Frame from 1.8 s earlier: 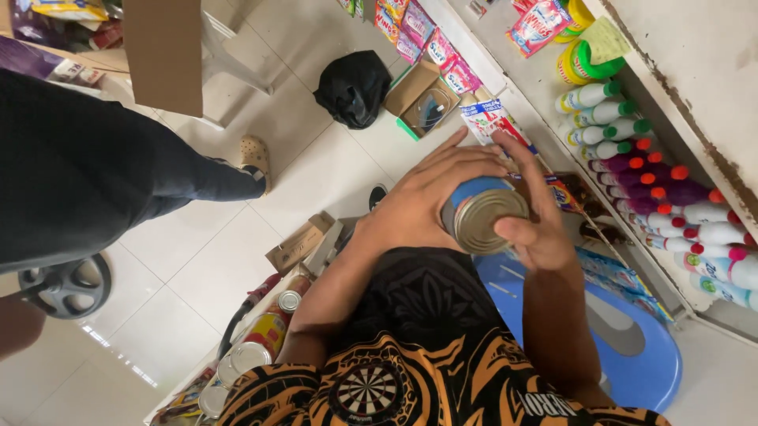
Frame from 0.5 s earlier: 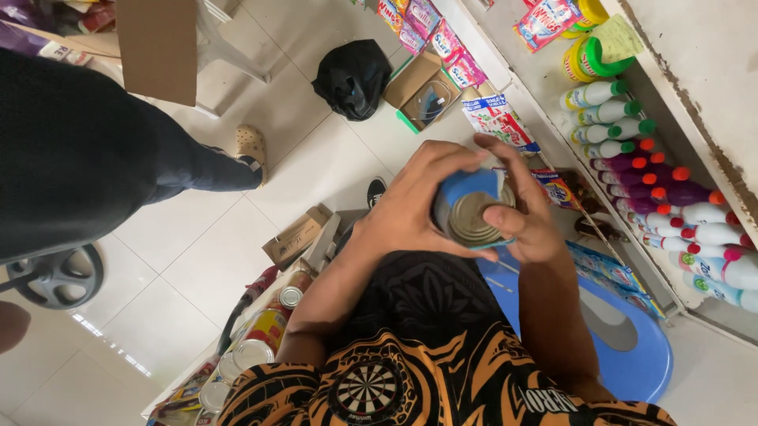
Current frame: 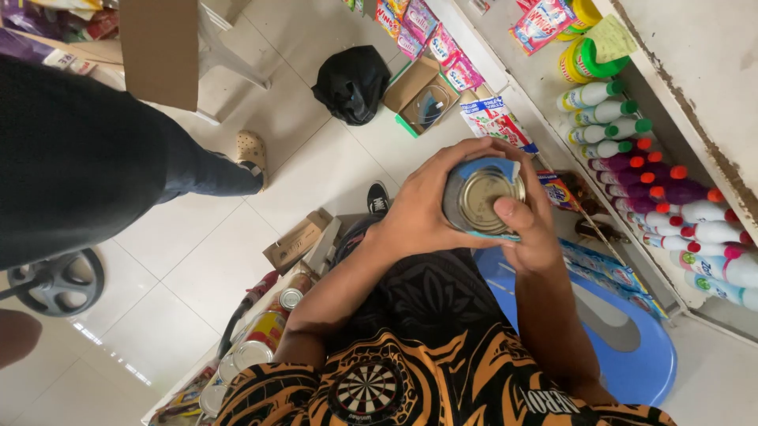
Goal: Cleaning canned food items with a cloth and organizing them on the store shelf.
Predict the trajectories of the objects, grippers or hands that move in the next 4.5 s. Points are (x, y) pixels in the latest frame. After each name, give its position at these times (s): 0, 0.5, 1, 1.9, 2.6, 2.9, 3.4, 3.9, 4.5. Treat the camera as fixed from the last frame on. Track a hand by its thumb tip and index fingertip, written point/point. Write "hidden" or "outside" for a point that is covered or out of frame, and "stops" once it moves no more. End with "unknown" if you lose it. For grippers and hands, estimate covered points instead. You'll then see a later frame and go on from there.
food can with yellow and orange label: (486, 199) (486, 208) (493, 222) (482, 241) (477, 233) (478, 223) (480, 226) (485, 208) (488, 246)
blue and grey cleaning cloth: (464, 180) (457, 190) (466, 202) (465, 222) (466, 211) (467, 203) (469, 203) (472, 185) (471, 229)
left hand: (509, 245)/(485, 141) (498, 246)/(492, 156) (495, 260)/(502, 169) (479, 281)/(499, 190) (482, 266)/(496, 181) (484, 260)/(493, 175) (492, 258)/(500, 177) (500, 243)/(498, 154) (479, 290)/(509, 208)
right hand: (497, 202)/(494, 140) (492, 224)/(494, 138) (503, 240)/(497, 143) (482, 247)/(472, 146) (485, 242)/(478, 155) (490, 223)/(480, 149) (496, 220)/(490, 149) (484, 212)/(483, 160) (486, 260)/(464, 188)

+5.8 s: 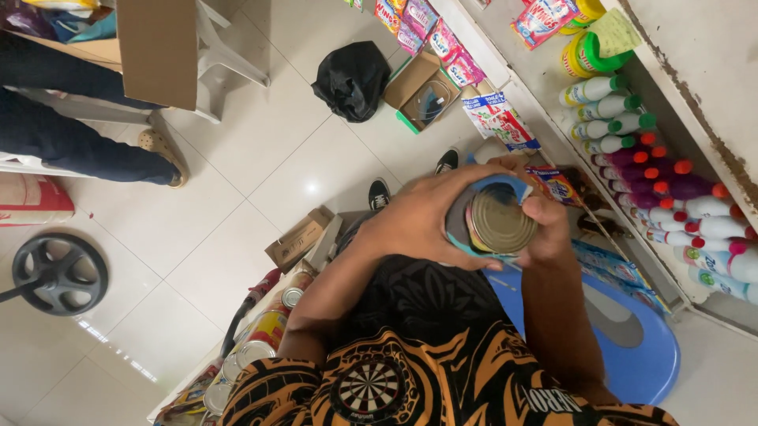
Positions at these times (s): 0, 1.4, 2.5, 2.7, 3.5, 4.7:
food can with yellow and orange label: (497, 221) (491, 224) (497, 239) (495, 222) (488, 204) (490, 201)
blue and grey cleaning cloth: (469, 206) (475, 203) (469, 223) (469, 207) (472, 186) (464, 184)
left hand: (491, 266)/(499, 171) (491, 267)/(505, 177) (483, 291)/(521, 204) (488, 273)/(511, 181) (501, 241)/(494, 152) (493, 237)/(485, 150)
right hand: (532, 204)/(507, 168) (516, 238)/(486, 153) (488, 224)/(475, 189) (522, 199)/(472, 163) (505, 211)/(488, 146) (506, 203)/(499, 132)

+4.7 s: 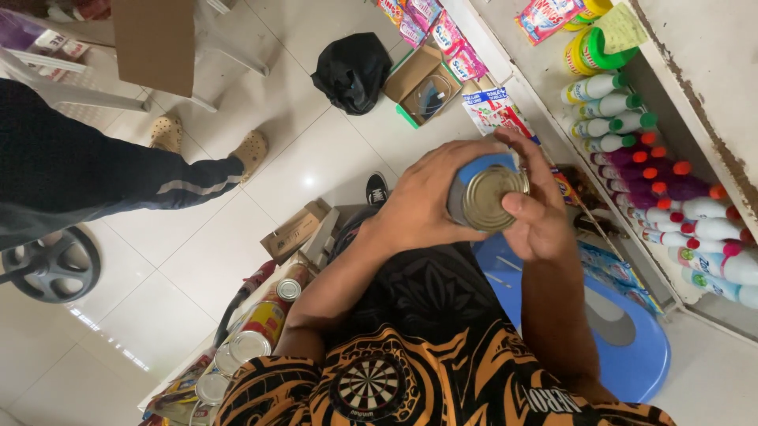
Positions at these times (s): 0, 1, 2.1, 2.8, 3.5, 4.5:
food can with yellow and orange label: (494, 196) (498, 209) (488, 205) (496, 202) (489, 187) (496, 172)
blue and grey cleaning cloth: (469, 179) (469, 191) (470, 186) (458, 187) (467, 174) (445, 170)
left hand: (498, 234)/(491, 145) (502, 253)/(502, 161) (507, 241)/(501, 158) (495, 255)/(500, 158) (487, 214)/(490, 137) (415, 162)/(467, 92)
right hand: (510, 199)/(504, 126) (523, 220)/(489, 139) (509, 198)/(484, 139) (531, 195)/(487, 140) (524, 174)/(509, 130) (519, 198)/(536, 131)

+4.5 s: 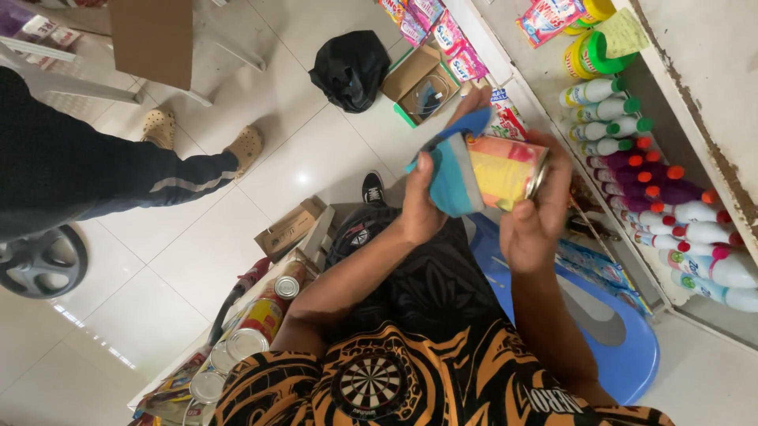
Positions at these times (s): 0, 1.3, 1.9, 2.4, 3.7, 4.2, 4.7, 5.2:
food can with yellow and orange label: (502, 173) (495, 182) (508, 178) (549, 165) (544, 178) (534, 185) (510, 194) (517, 175)
blue and grey cleaning cloth: (451, 169) (433, 186) (448, 175) (482, 161) (481, 165) (474, 162) (454, 161) (446, 161)
left hand: (423, 161)/(475, 92) (421, 133)/(495, 105) (432, 135)/(481, 117) (461, 166)/(504, 130) (467, 176)/(496, 163) (457, 183)/(476, 191) (438, 197)/(457, 186) (408, 201)/(449, 193)
right hand: (525, 199)/(543, 133) (494, 206)/(533, 147) (494, 204)/(549, 145) (525, 187)/(607, 143) (510, 212)/(604, 151) (497, 219)/(585, 153) (472, 223)/(565, 166) (480, 203)/(578, 144)

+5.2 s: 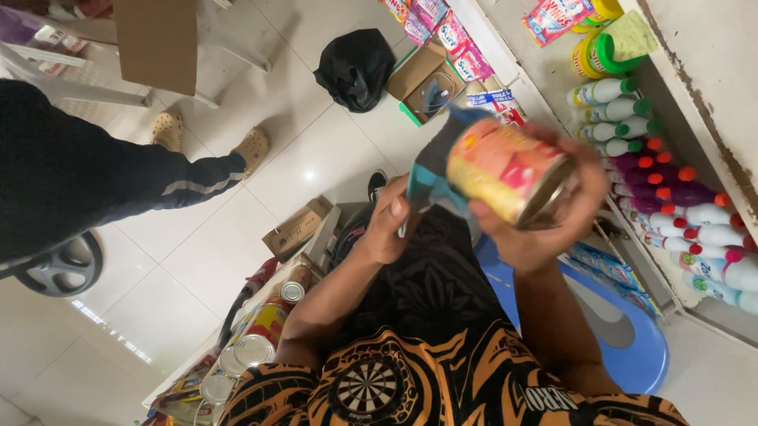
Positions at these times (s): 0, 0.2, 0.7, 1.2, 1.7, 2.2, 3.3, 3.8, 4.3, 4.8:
food can with yellow and orange label: (510, 173) (522, 165) (538, 174) (515, 180) (524, 163) (541, 170) (507, 160) (506, 160) (513, 150) (515, 153)
blue and grey cleaning cloth: (441, 160) (450, 153) (467, 169) (462, 141) (453, 138) (466, 151) (485, 129) (474, 142) (455, 166) (465, 174)
left hand: (402, 200)/(445, 192) (401, 201)/(453, 151) (434, 196)/(477, 180) (432, 181)/(467, 163) (420, 180)/(452, 139) (447, 186)/(469, 187) (487, 192)/(500, 139) (464, 173)/(486, 130) (433, 164)/(465, 140) (475, 196)/(470, 130)
right hand: (474, 201)/(571, 141) (493, 190)/(579, 137) (506, 193)/(602, 136) (480, 206)/(568, 144) (484, 197)/(608, 140) (491, 175)/(582, 140) (485, 171)/(516, 132) (471, 173)/(521, 118) (493, 177)/(552, 116) (483, 189)/(545, 122)

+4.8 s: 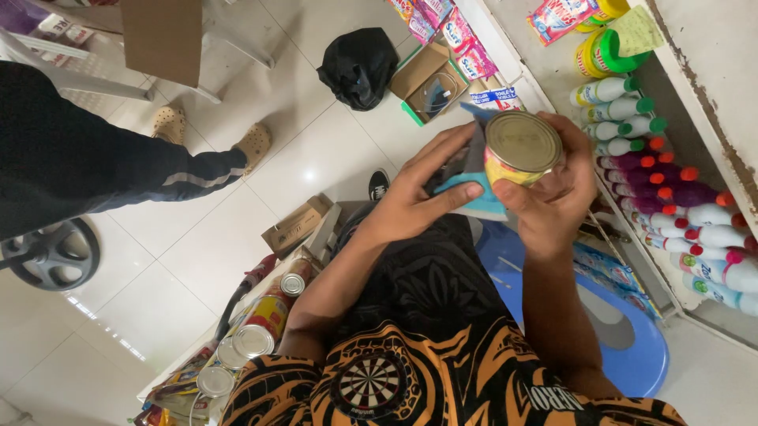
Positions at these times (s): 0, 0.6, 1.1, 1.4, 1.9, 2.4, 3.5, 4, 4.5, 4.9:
food can with yellow and orange label: (521, 151) (530, 146) (503, 150) (494, 153) (495, 154) (507, 147) (464, 172) (512, 164) (516, 166) (518, 166)
blue and grey cleaning cloth: (470, 172) (480, 176) (469, 181) (462, 177) (467, 171) (477, 166) (449, 125) (476, 144) (469, 155) (468, 181)
left hand: (479, 194)/(476, 127) (497, 195)/(489, 125) (487, 175)/(476, 117) (474, 156)/(472, 117) (463, 151)/(462, 123) (483, 172)/(480, 111) (436, 125)/(434, 127) (438, 188)/(476, 131) (434, 177)/(473, 148) (467, 207)/(481, 149)
right hand: (488, 186)/(552, 120) (504, 186)/(559, 110) (493, 185)/(533, 118) (487, 185)/(516, 122) (488, 181)/(515, 122) (505, 171)/(533, 118) (440, 206)/(494, 141) (480, 206)/(550, 125) (497, 208)/(555, 124) (496, 213)/(556, 124)

